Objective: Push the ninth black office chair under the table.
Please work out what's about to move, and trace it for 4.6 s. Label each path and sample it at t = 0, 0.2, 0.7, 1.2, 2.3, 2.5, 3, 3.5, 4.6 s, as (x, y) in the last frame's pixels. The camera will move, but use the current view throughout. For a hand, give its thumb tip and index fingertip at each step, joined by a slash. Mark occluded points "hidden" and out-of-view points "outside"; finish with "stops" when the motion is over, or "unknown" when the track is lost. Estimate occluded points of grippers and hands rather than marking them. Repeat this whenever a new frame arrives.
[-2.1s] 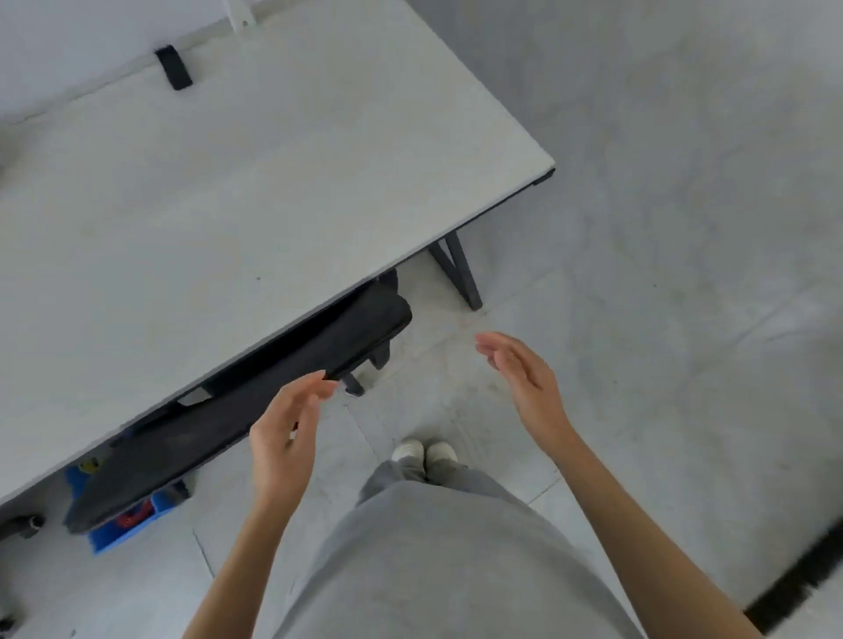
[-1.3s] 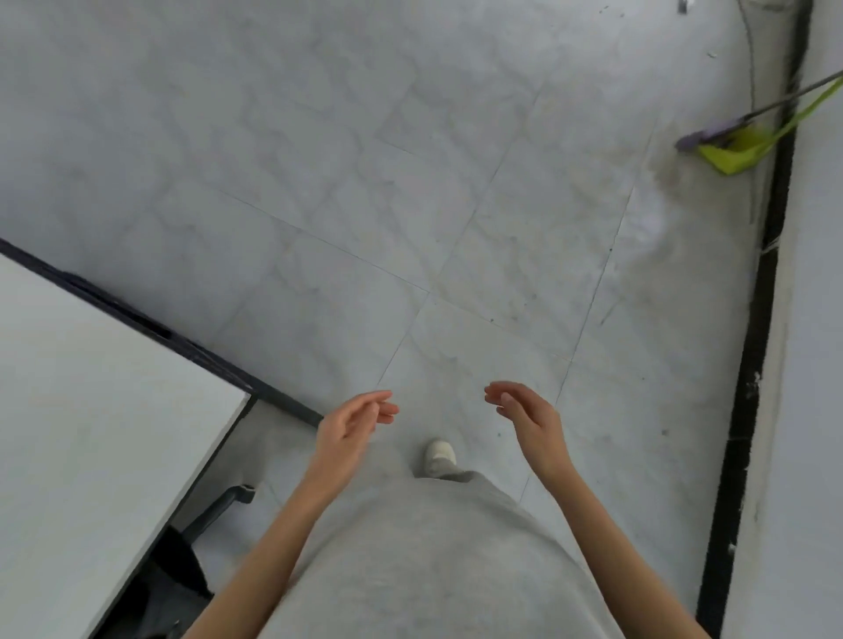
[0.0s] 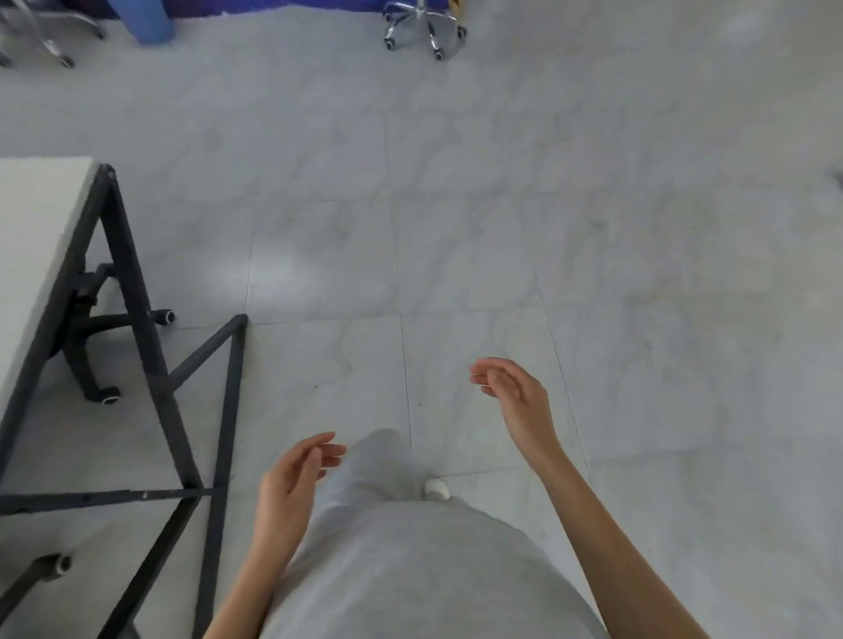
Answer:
black office chair with black base: (90, 329) (90, 329) (90, 329) (90, 329) (90, 329) (90, 329) (90, 329) outside outside
left hand: (315, 452)/(336, 440) (309, 361)/(327, 347) (329, 69)/(342, 55) (265, 32)/(272, 16) outside outside outside outside outside
right hand: (491, 375)/(475, 369) (450, 251)/(436, 246) (439, 134)/(428, 131) outside outside outside outside outside outside

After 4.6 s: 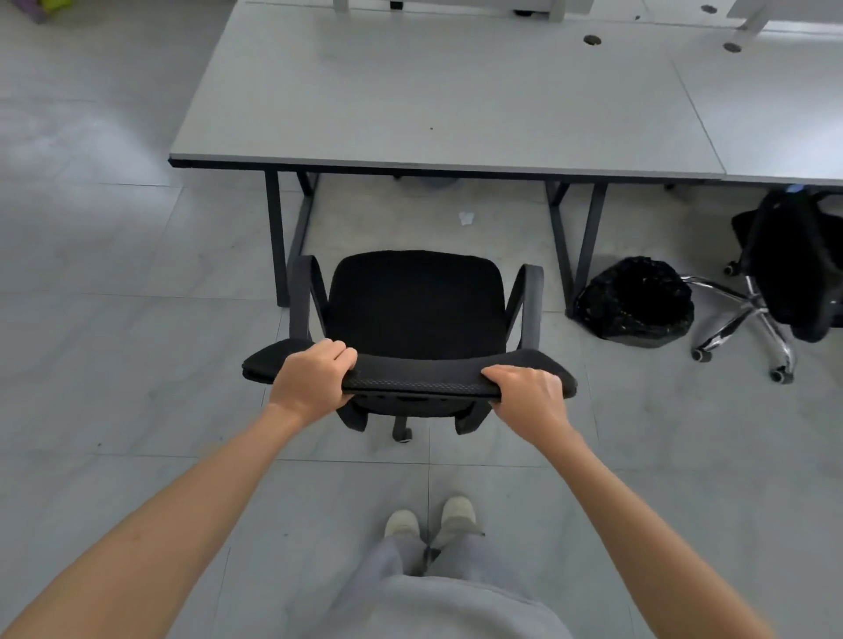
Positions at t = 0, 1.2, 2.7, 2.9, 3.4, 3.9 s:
black office chair with black base: (414, 336) (439, 328) (461, 250) (449, 243) (445, 234) (433, 231)
left hand: (342, 392)/(339, 378) (398, 359)/(383, 343) (452, 228)/(444, 215) (426, 204)/(420, 192) (417, 186)/(411, 165) (431, 173)/(431, 158)
right hand: (493, 386)/(484, 373) (540, 356)/(523, 338) (558, 203)/(543, 195) (535, 193)/(525, 188) (516, 176)/(513, 164) (543, 171)/(540, 158)

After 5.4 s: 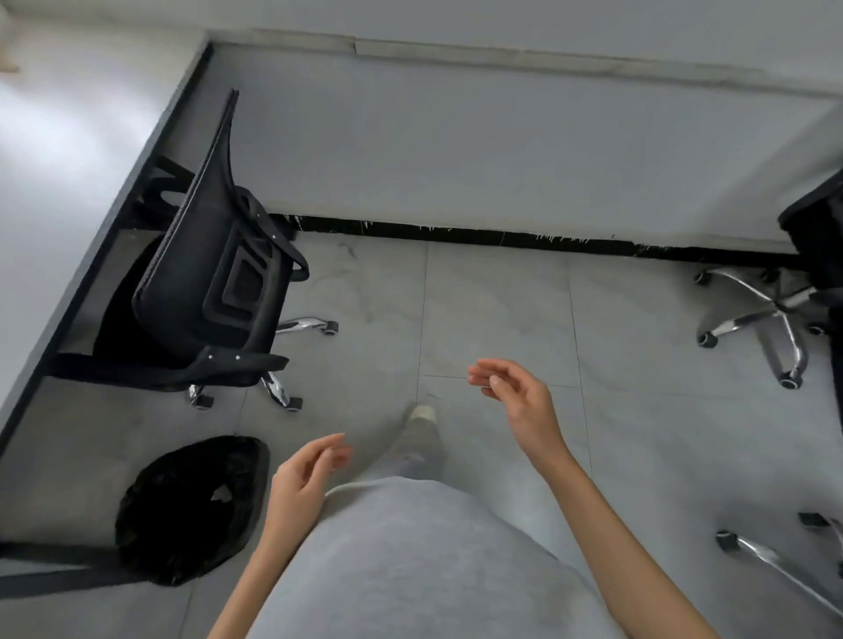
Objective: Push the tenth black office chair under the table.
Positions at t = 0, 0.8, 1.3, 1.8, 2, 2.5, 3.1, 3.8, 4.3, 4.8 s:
black office chair with chrome base: (198, 290) (198, 290) (218, 299) (220, 295) (219, 296) (254, 299) (300, 319) (235, 286) (255, 293) (214, 302)
left hand: (335, 449)/(349, 440) (328, 186)/(329, 175) (197, 224)/(149, 217) (230, 241)/(217, 223) (199, 210)/(206, 221) (317, 259)/(297, 235) (372, 297)/(362, 279) (276, 235)/(255, 220) (278, 260)/(267, 239) (157, 227)/(146, 240)
right hand: (491, 379)/(476, 366) (365, 124)/(350, 119) (235, 157)/(202, 156) (209, 136)/(202, 148) (207, 134)/(204, 147) (294, 156)/(282, 160) (367, 175)/(355, 186) (255, 137)/(245, 147) (280, 144)/(268, 152) (184, 148)/(176, 156)

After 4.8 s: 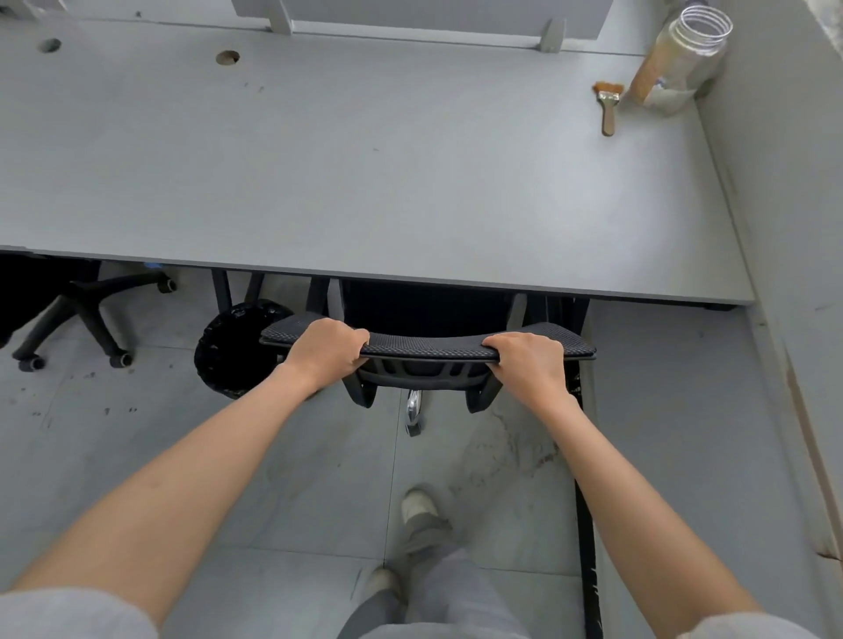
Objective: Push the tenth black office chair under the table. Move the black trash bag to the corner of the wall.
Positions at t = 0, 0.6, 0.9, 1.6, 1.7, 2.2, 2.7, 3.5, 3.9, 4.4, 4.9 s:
black office chair with chrome base: (424, 343) (427, 338) (431, 333) (470, 287) stops
bin lined with black trash bag: (241, 348) (241, 348) (241, 348) (241, 348) (241, 348) (241, 348) (241, 348) (264, 378) (270, 451) outside outside
left hand: (365, 349)/(356, 338) (361, 322)/(350, 309) (362, 309)/(368, 294) (92, 471)/(102, 452) (71, 443)/(83, 425) (83, 359)/(100, 352) (177, 360)/(182, 353) (224, 368)/(216, 372) (226, 420)/(221, 419) outside outside
right hand: (488, 348)/(481, 337) (476, 315)/(478, 306) (460, 321)/(467, 307) (269, 390)/(265, 379) (238, 378)/(236, 367) (202, 366)/(212, 356) (270, 371)/(282, 364) (301, 390)/(311, 376) (305, 495)/(323, 477) outside outside

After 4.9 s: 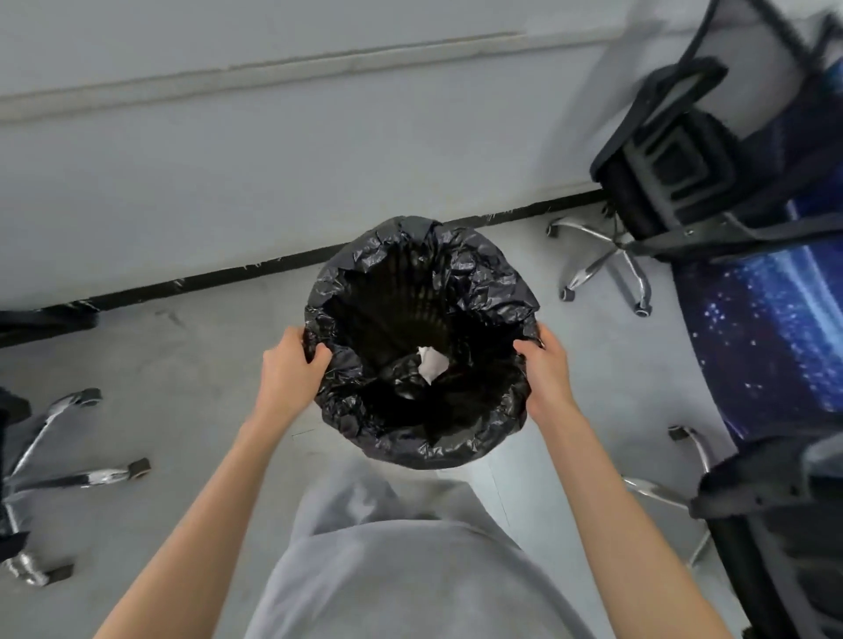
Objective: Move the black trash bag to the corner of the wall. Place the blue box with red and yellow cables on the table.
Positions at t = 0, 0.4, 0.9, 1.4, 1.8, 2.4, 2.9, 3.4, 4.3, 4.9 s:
bin lined with black trash bag: (421, 343) (504, 218) (543, 199) (538, 220) (531, 232) (536, 224) (564, 208) (564, 208) hidden hidden
left hand: (319, 340)/(311, 347) (435, 190)/(425, 189) (507, 166)/(498, 181) (498, 212)/(498, 204) (495, 222)/(495, 211) (508, 206)/(507, 205) (612, 116)/(619, 119) (720, 176)/(734, 186) outside outside
right hand: (514, 347)/(515, 319) (571, 236)/(573, 223) (591, 218)/(586, 216) (578, 236)/(578, 237) (567, 245)/(567, 244) (571, 240)/(568, 244) (689, 167)/(690, 156) (780, 313)/(790, 295) outside outside

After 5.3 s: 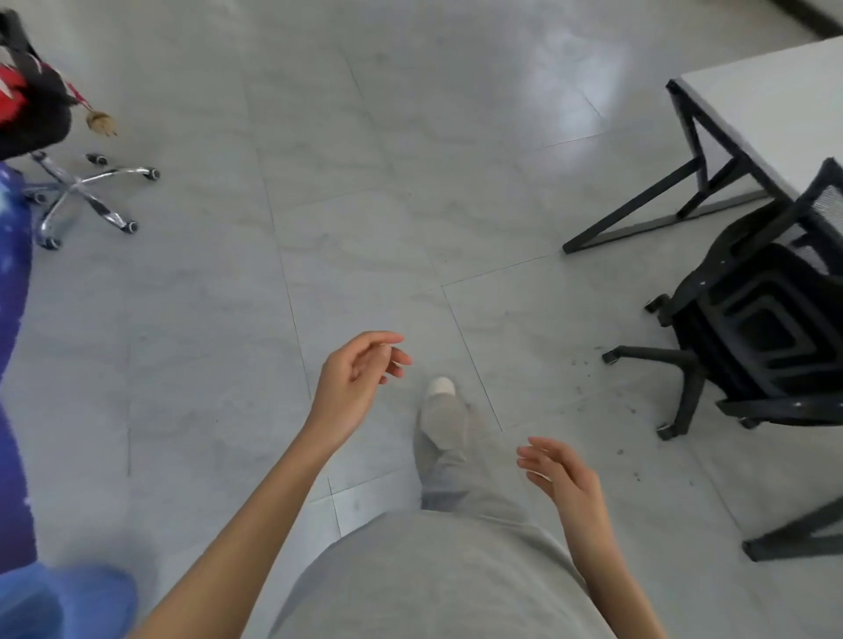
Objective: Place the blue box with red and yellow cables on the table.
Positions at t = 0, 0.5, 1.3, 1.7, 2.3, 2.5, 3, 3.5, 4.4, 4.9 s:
left hand: (384, 349)/(406, 344) (365, 164)/(379, 153) outside outside outside outside outside outside outside outside
right hand: (540, 459)/(524, 444) (488, 114)/(476, 97) (568, 36)/(564, 24) outside outside outside outside outside outside outside

